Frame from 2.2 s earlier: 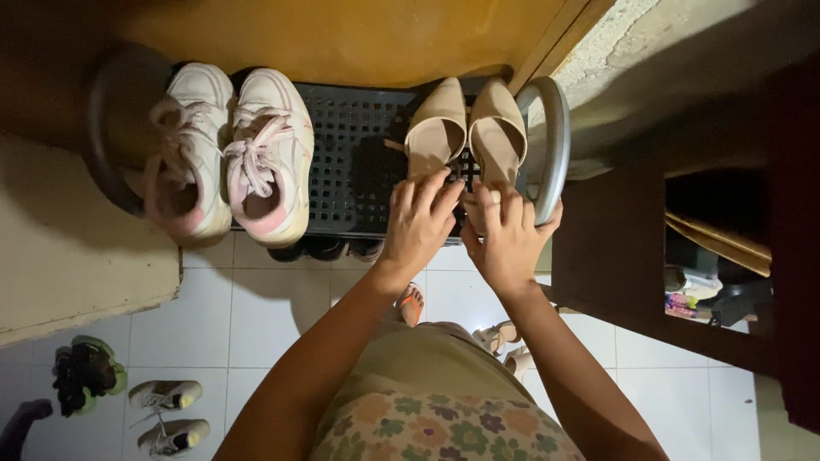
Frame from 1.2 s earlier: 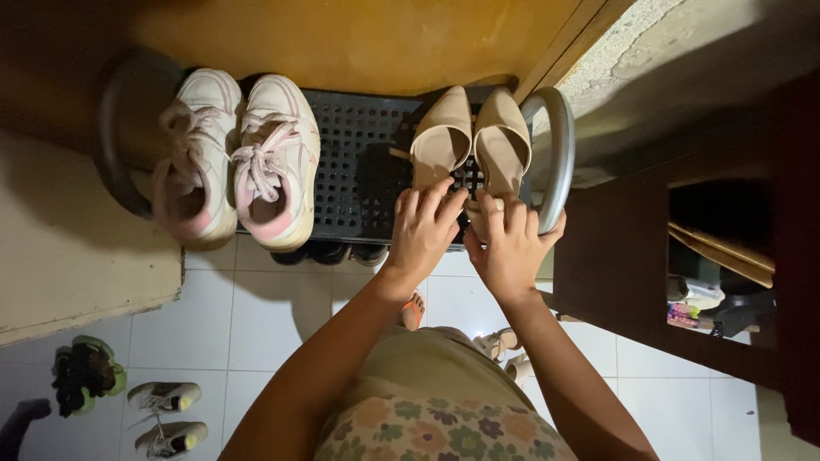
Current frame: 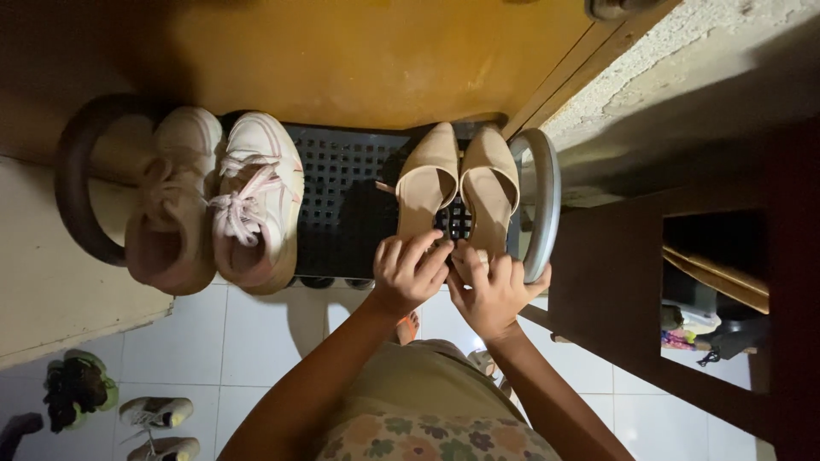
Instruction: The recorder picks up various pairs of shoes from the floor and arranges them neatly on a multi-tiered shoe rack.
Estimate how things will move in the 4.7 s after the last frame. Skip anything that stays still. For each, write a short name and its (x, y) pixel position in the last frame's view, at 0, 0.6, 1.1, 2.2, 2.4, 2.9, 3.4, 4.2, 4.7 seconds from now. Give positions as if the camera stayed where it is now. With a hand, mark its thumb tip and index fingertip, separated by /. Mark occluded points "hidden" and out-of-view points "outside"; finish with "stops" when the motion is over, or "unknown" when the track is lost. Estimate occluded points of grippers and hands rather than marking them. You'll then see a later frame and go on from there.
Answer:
white and pink sneaker: (176, 199) (176, 199) (176, 199) (272, 169) (291, 174) (308, 179) (310, 183) stops
white and pink sneaker: (258, 201) (258, 201) (258, 201) (337, 175) (342, 178) (366, 179) (368, 184) stops
beige suede ankle-strap shoe: (424, 197) (425, 195) (423, 195) (458, 197) stops
beige suede ankle-strap shoe: (488, 199) (491, 198) (488, 198) (526, 195) stops
left hand: (433, 250)/(452, 242) (437, 255)/(454, 245) (433, 251)/(452, 242) (287, 243)/(286, 230) (309, 247)/(307, 248) (334, 243)/(327, 246) (341, 244)/(335, 249) stops
right hand: (459, 259)/(470, 245) (462, 258)/(469, 247) (460, 260)/(469, 245) (330, 257)/(323, 249) (328, 262)/(335, 256) (356, 255)/(374, 246) (360, 257)/(377, 254) stops

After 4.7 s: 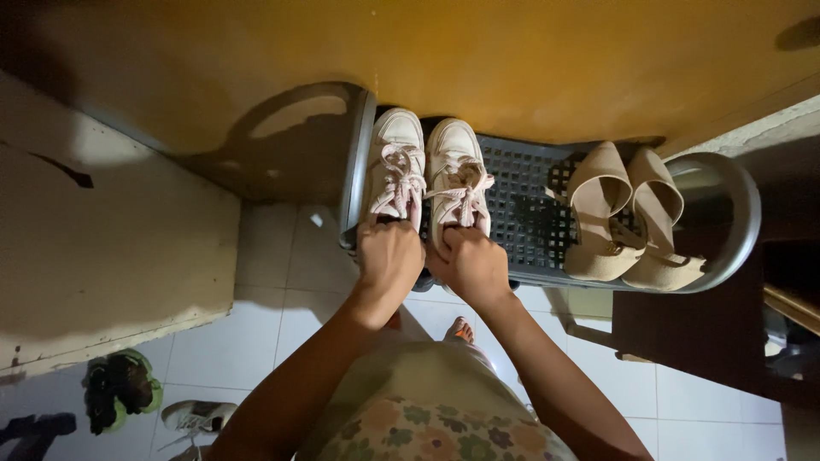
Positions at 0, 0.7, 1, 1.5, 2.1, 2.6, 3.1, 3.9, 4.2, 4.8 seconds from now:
white and pink sneaker: (396, 177) (393, 181) (389, 179) (392, 203) (396, 207) (390, 215) hidden hidden hidden hidden
white and pink sneaker: (457, 187) (454, 188) (453, 186) (457, 204) (462, 210) (445, 222) hidden hidden hidden hidden
left hand: (411, 239)/(405, 243) (408, 264)/(412, 256) (408, 268)/(407, 265) (406, 278)/(408, 282) (408, 282)/(410, 281) (401, 279)/(401, 278) (400, 251)/(407, 247) (400, 254)/(404, 252) (393, 256)/(396, 255) (395, 251)/(396, 251)
right hand: (436, 255)/(450, 254) (438, 271)/(446, 267) (446, 267)/(450, 277) (454, 279)/(464, 288) (456, 282)/(464, 287) (440, 289)/(447, 288) (421, 259)/(423, 261) (407, 268)/(407, 266) (411, 268)/(410, 265) (418, 264)/(421, 258)

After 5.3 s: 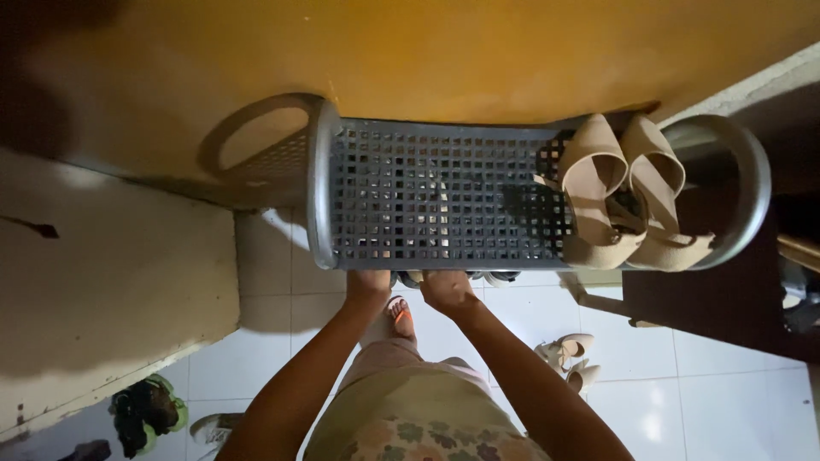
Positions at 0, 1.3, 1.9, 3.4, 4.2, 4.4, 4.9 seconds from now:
beige suede ankle-strap shoe: (593, 192) (504, 170) (382, 170) (380, 175) (382, 181) (394, 175) (394, 175)
beige suede ankle-strap shoe: (657, 193) (571, 175) (444, 174) (448, 179) (447, 181) (458, 175) (458, 175)
left hand: (385, 258)/(386, 260) (499, 238)/(516, 228) (395, 261)/(400, 241) (380, 262)/(391, 239) (393, 270)/(400, 216) (408, 270)/(414, 222) (400, 255)/(424, 217)
right hand: (425, 283)/(427, 267) (563, 246)/(577, 232) (446, 262)/(466, 249) (445, 271)/(463, 247) (432, 279)/(461, 216) (417, 279)/(467, 206) (431, 266)/(428, 210)

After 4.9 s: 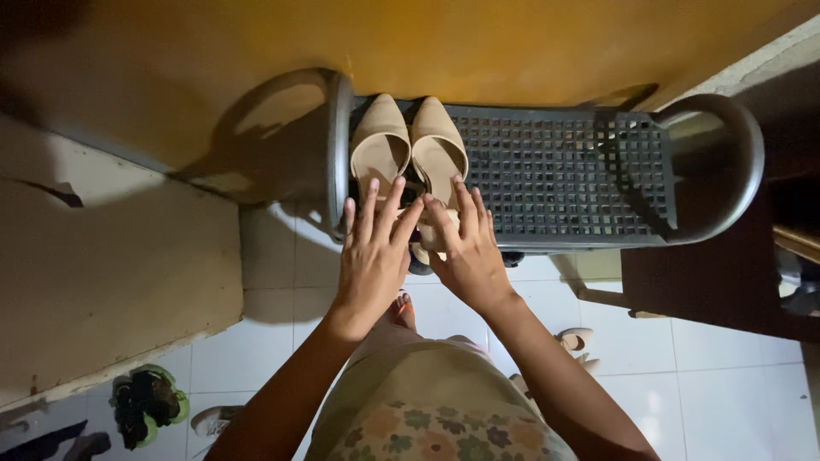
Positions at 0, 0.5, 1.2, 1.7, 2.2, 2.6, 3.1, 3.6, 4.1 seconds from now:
glossy nude pointed high heel: (571, 339) (571, 339) (571, 339) (571, 339) (571, 339) (571, 339) (558, 300) (541, 319) (600, 314)
glossy nude pointed high heel: (587, 365) (587, 365) (587, 365) (587, 365) (587, 365) (587, 365) (590, 331) (588, 334) (650, 324)
left hand: (404, 240)/(422, 199) (480, 252)/(513, 217) (590, 341)/(646, 324) (581, 357)/(627, 342) (519, 321)/(532, 310) (517, 315)/(528, 313) (513, 322)/(513, 322) (501, 348)/(514, 345) (552, 389)/(562, 378)
right hand: (433, 250)/(426, 192) (483, 266)/(515, 207) (624, 392)/(684, 351) (627, 405)/(663, 371) (530, 372)/(542, 359) (522, 357)/(524, 333) (541, 374)/(538, 368) (519, 374)/(525, 364) (578, 428)/(581, 416)

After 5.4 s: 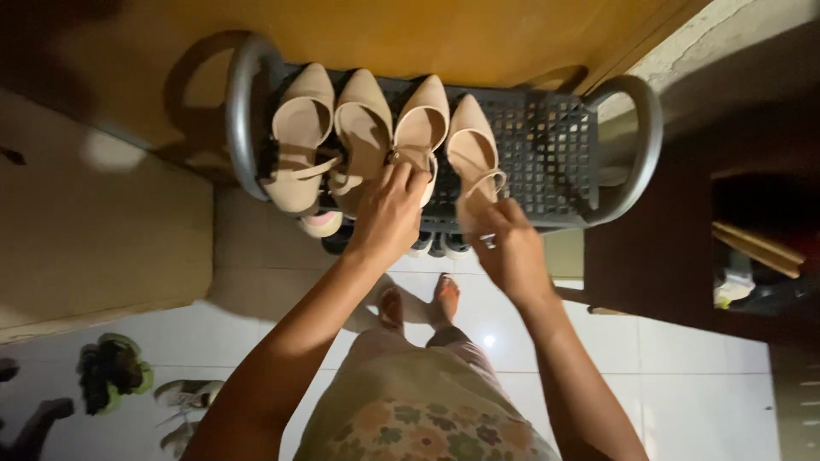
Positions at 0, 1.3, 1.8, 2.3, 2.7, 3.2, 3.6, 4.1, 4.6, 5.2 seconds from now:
beige suede ankle-strap shoe: (301, 138) (301, 138) (301, 138) (301, 138) (301, 138) (301, 138) (301, 138) (310, 114) (335, 112) (466, 121)
beige suede ankle-strap shoe: (363, 142) (363, 142) (363, 142) (363, 142) (363, 142) (363, 142) (363, 142) (363, 142) (397, 118) (527, 131)
glossy nude pointed high heel: (419, 138) (395, 138) (415, 132) (417, 131) (493, 128) (604, 140) (604, 141) (534, 166) stops
glossy nude pointed high heel: (474, 160) (457, 142) (472, 138) (475, 138) (551, 139) (648, 161) (657, 162) (619, 175) stops
left hand: (414, 207)/(424, 180) (404, 219)/(406, 183) (434, 218)/(446, 192) (421, 203)/(448, 176) (502, 198)/(525, 185) (609, 208)/(630, 206) (587, 229)/(634, 185) (337, 203)/(317, 156) (356, 190)/(364, 162) (478, 203)/(491, 170)
right hand: (470, 239)/(477, 219) (435, 232)/(466, 174) (453, 224)/(467, 199) (460, 220)/(473, 191) (532, 221)/(558, 190) (624, 243)/(658, 213) (621, 250)/(671, 206) (421, 236)/(412, 191) (395, 207)/(404, 182) (508, 227)/(539, 201)

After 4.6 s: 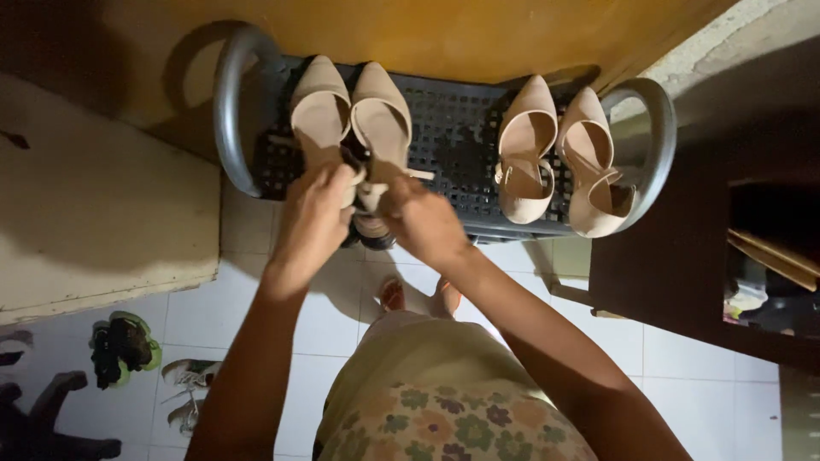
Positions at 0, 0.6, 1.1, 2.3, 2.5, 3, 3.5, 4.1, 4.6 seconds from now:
beige suede ankle-strap shoe: (322, 133) (448, 138) (449, 136) (368, 153) (313, 162) (315, 168) (300, 158) (307, 160) (307, 160)
beige suede ankle-strap shoe: (382, 137) (506, 146) (506, 147) (427, 153) (376, 158) (373, 164) stops
glossy nude pointed high heel: (527, 150) (527, 150) (527, 150) (527, 150) (527, 150) (527, 150) (527, 150) (527, 150) (554, 171)
glossy nude pointed high heel: (591, 163) (591, 163) (591, 163) (591, 163) (591, 163) (591, 163) (591, 163) (591, 163) (614, 186)
left hand: (346, 207)/(352, 180) (465, 215)/(476, 183) (462, 214)/(474, 177) (395, 228)/(402, 200) (345, 237)/(342, 210) (318, 239)/(306, 186) (319, 218)/(314, 201) (365, 237)/(379, 188) (547, 225)/(554, 224)
right hand: (384, 222)/(393, 198) (495, 236)/(523, 211) (495, 237)/(523, 214) (508, 248)/(520, 226) (472, 242)/(497, 221) (345, 248)/(351, 193) (358, 243)/(368, 221) (432, 236)/(428, 196) (605, 254)/(629, 218)

